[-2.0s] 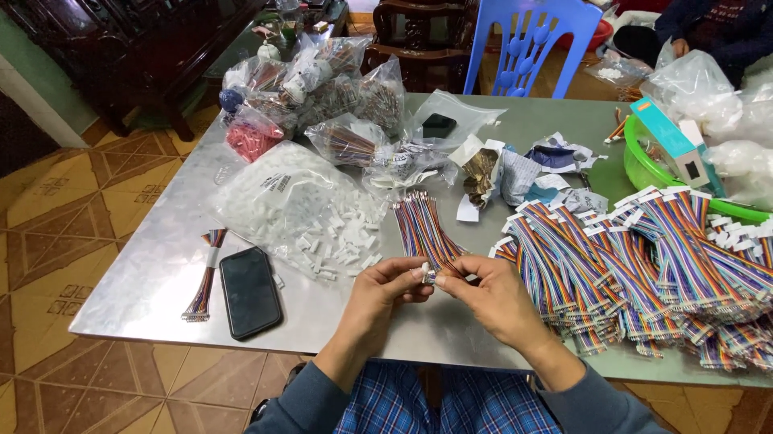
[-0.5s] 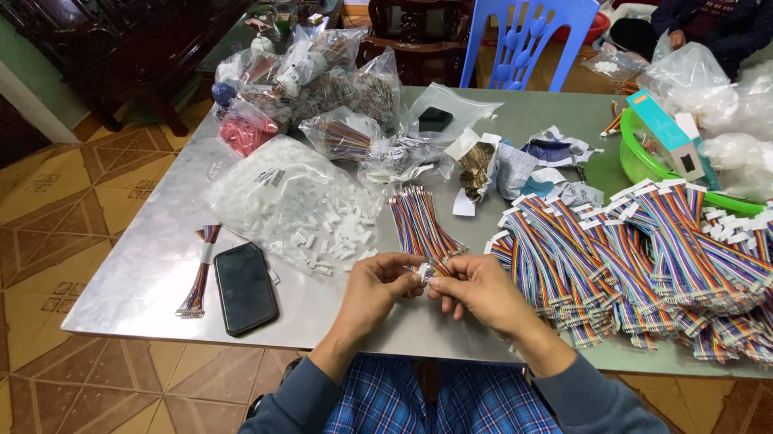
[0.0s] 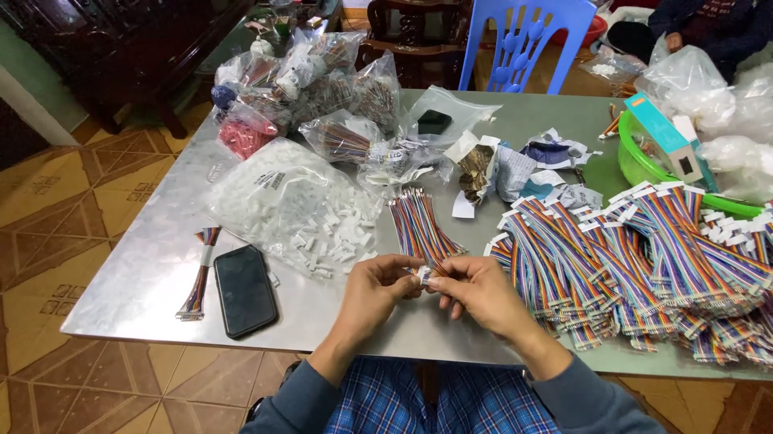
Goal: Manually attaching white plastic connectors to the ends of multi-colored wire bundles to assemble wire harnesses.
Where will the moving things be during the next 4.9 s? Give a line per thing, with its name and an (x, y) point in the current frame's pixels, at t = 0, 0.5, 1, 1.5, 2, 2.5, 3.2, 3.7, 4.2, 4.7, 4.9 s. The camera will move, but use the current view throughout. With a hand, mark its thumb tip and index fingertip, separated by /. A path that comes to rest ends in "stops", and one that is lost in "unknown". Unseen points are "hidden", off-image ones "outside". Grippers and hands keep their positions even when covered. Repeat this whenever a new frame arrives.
rainbow ribbon wire bundle: (442, 275) (441, 273) (438, 276) (473, 290) (433, 244) (439, 247) (470, 295) (459, 336) (454, 317) (465, 321) (468, 326)
white plastic connector: (424, 275) (423, 270) (426, 267) (466, 225) (416, 185) (436, 190) (451, 234) (442, 247) (433, 260) (423, 273) (420, 277)
left hand: (419, 283)/(423, 264) (419, 269)/(423, 267) (422, 269)/(425, 283) (460, 305)/(458, 299) (443, 290)/(438, 305) (445, 298)/(431, 308) (464, 312)/(447, 291) (431, 283)/(427, 283) (422, 265)/(422, 276) (419, 275)/(423, 265) (417, 273)/(421, 264)
right hand: (432, 284)/(429, 285) (432, 278)/(428, 284) (427, 276)/(428, 292) (467, 240)/(460, 237) (431, 285)/(433, 287) (436, 278)/(442, 276) (465, 254)/(468, 256) (429, 303)/(433, 302) (429, 277)/(428, 284) (441, 270)/(437, 275) (438, 274)/(436, 281)

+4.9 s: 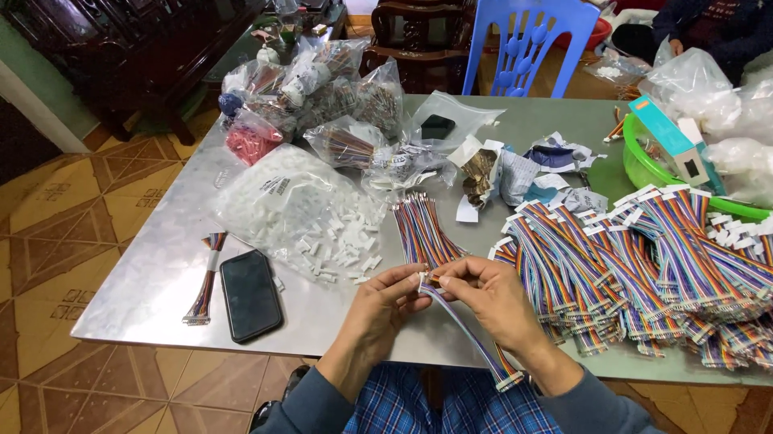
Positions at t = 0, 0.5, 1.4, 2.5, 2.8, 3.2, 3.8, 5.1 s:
rainbow ribbon wire bundle: (471, 332) (472, 333) (478, 337) (457, 308) (447, 301) (440, 299) (464, 321) (450, 329)
left hand: (419, 278)/(423, 270) (421, 279)/(426, 271) (429, 289)/(428, 271) (427, 288)/(426, 271) (426, 280)/(432, 281) (430, 280)/(433, 292) (418, 270)/(423, 282) (412, 265)/(414, 282)
right hand: (441, 280)/(438, 286) (439, 283)/(441, 292) (443, 285)/(446, 291) (441, 284)/(432, 286) (439, 282)/(431, 286) (433, 286)/(430, 295) (435, 289)/(432, 287) (427, 311)/(436, 310)

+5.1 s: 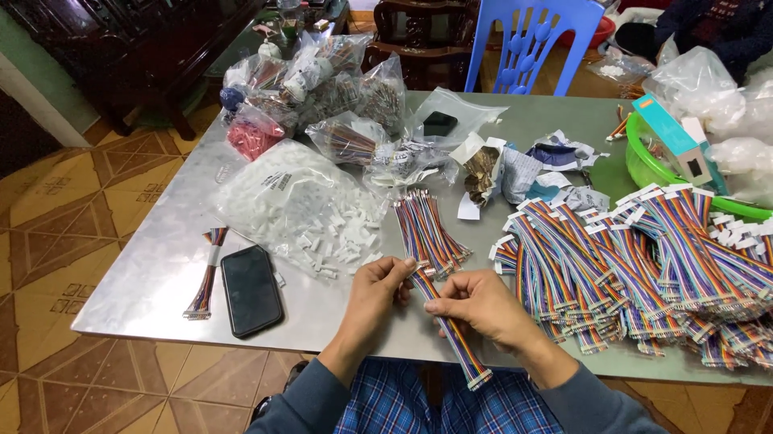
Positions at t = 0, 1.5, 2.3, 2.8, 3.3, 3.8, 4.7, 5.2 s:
rainbow ribbon wire bundle: hidden (426, 250) (437, 253) (459, 261) (481, 296) (461, 340) (490, 306) (485, 310)
left hand: (412, 262)/(414, 278) (427, 288)/(425, 301) (434, 294)/(434, 302) (442, 307)/(441, 312) (462, 336)/(463, 344) (435, 289)/(431, 294) (386, 287)/(383, 268) (380, 274)/(379, 269)
right hand: (427, 307)/(436, 307) (432, 284)/(427, 285) (429, 292)/(426, 279) (438, 287)/(443, 283) (474, 256)/(479, 252) (429, 307)/(437, 309) (455, 278)/(458, 277) (446, 286)/(449, 283)

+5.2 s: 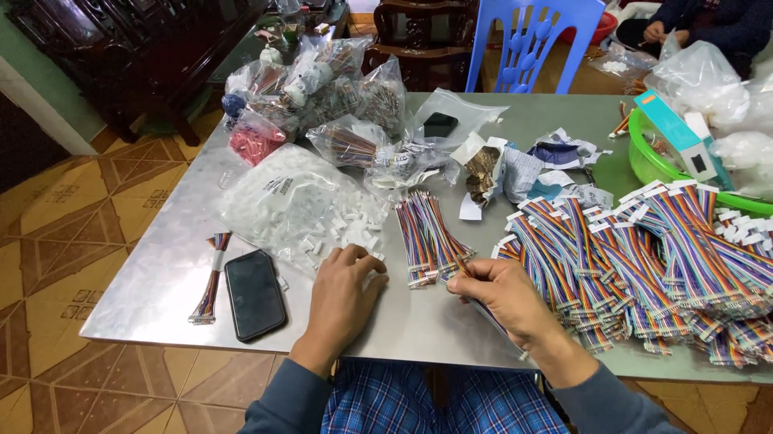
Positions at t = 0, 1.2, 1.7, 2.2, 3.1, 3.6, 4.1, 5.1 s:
rainbow ribbon wire bundle: (488, 312) (456, 281) (455, 285) (455, 287) (483, 319) (456, 290) (455, 293) (448, 289)
left hand: (382, 278)/(381, 272) (426, 279)/(427, 265) (429, 283)/(436, 269) (427, 282)/(435, 269) (433, 297)/(436, 275) (431, 297)/(434, 276) stops
right hand: (449, 288)/(452, 286) (446, 287)/(444, 294) (443, 291)/(440, 297) (442, 289)/(449, 304) (444, 299)/(456, 308) (441, 297)/(443, 303) (443, 308)/(446, 306) (440, 297)/(436, 302)

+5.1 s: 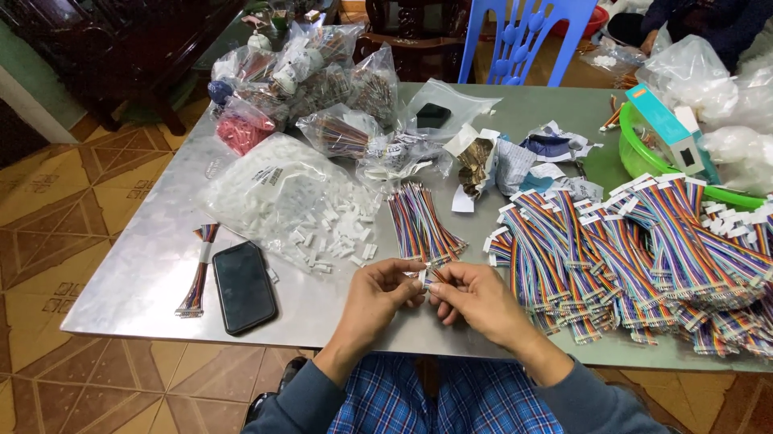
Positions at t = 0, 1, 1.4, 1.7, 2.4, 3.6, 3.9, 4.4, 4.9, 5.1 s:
rainbow ribbon wire bundle: (440, 280) (436, 275) (440, 272) (477, 284) (431, 246) (453, 333) (463, 345) (464, 326) (469, 319) (472, 325)
white plastic connector: (424, 278) (424, 267) (427, 264) (481, 218) (426, 190) hidden hidden (409, 302) (422, 275) (424, 273)
left hand: (419, 286)/(421, 267) (421, 268)/(423, 287) (424, 265)/(423, 283) (479, 338)/(468, 333) (440, 298)/(428, 311) (431, 282)/(430, 275) (433, 284)/(429, 286) (426, 273)/(427, 277) (419, 276)/(424, 265) (420, 274)/(424, 264)
right hand: (431, 288)/(427, 293) (429, 279)/(423, 285) (430, 274)/(424, 283) (480, 235)/(473, 235) (429, 289)/(432, 286) (431, 285)/(437, 294) (427, 307)/(430, 304) (437, 277)/(438, 283) stops

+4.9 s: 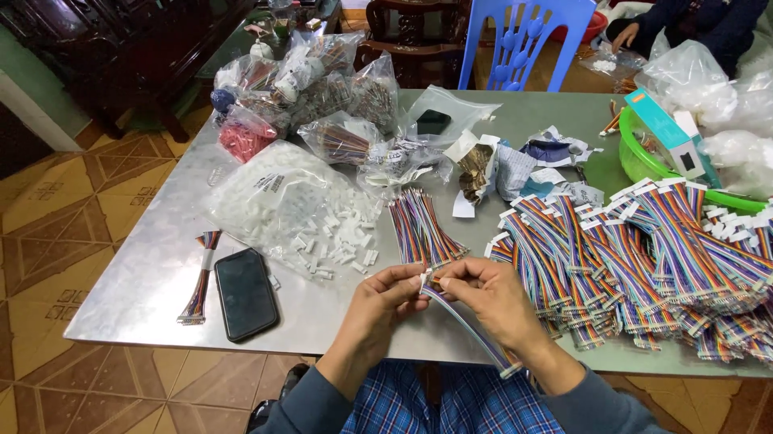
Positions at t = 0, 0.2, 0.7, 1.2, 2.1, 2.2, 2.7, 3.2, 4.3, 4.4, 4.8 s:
rainbow ribbon wire bundle: (471, 325) (474, 331) (475, 331) (477, 336) (460, 310) (468, 320) (462, 325) (446, 315) (457, 323) (458, 326) (522, 284)
white plastic connector: (424, 281) (425, 279) (425, 281) (427, 279) (427, 282) (426, 280) (424, 274) (425, 274) (413, 268) (418, 269) hidden
left hand: (421, 282)/(425, 271) (421, 280)/(425, 270) (423, 281)/(427, 274) (426, 287)/(427, 274) (427, 289)/(427, 273) (425, 288)/(425, 273) (420, 276)/(427, 283) (423, 278)/(426, 293) (413, 265)/(407, 291) (414, 267)/(405, 294) (415, 269)/(418, 268)
right hand: (441, 281)/(437, 287) (441, 282)/(439, 291) (440, 282)/(439, 289) (440, 283)/(438, 290) (440, 286)/(431, 288) (437, 287)/(429, 287) (430, 283)/(427, 292) (430, 284)/(425, 296) (428, 305)/(439, 315) (427, 309)/(445, 320) (470, 232)/(477, 230)

